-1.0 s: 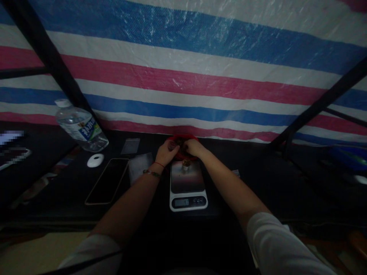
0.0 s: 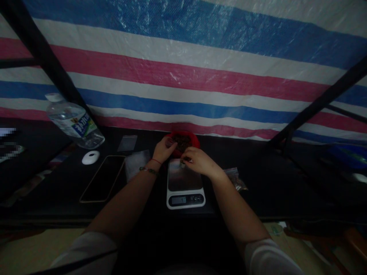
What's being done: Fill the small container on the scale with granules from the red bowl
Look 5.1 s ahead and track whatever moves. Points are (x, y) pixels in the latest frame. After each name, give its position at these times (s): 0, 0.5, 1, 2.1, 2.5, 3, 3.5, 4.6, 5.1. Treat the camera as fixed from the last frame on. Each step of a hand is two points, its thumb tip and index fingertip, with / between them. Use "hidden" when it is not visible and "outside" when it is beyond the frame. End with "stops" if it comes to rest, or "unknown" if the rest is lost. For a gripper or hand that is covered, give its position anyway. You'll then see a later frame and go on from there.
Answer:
pinch of brown granules: hidden hidden hidden hidden hidden (189, 147) (183, 160) hidden hidden
right hand: (184, 161)/(181, 163) (186, 158)/(181, 159) (196, 146)/(190, 144) (189, 149)/(189, 148) (187, 148)/(187, 149) (191, 149)/(187, 147) (184, 162)/(182, 160) (183, 148)/(182, 147) (186, 146)/(185, 145)

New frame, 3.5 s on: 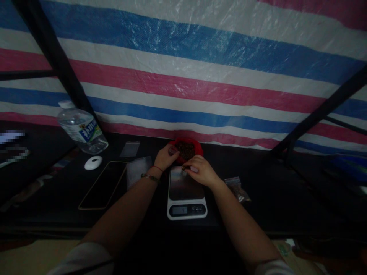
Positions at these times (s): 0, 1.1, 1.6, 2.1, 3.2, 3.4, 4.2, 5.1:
pinch of brown granules: hidden hidden hidden hidden hidden hidden (193, 157) (186, 164)
right hand: (186, 170)/(184, 167) (185, 156)/(184, 155) (188, 154)/(187, 152) (189, 158)/(188, 157) (190, 159)/(187, 159) (192, 157)/(188, 156) (194, 157)/(191, 156) (188, 164)/(185, 164)

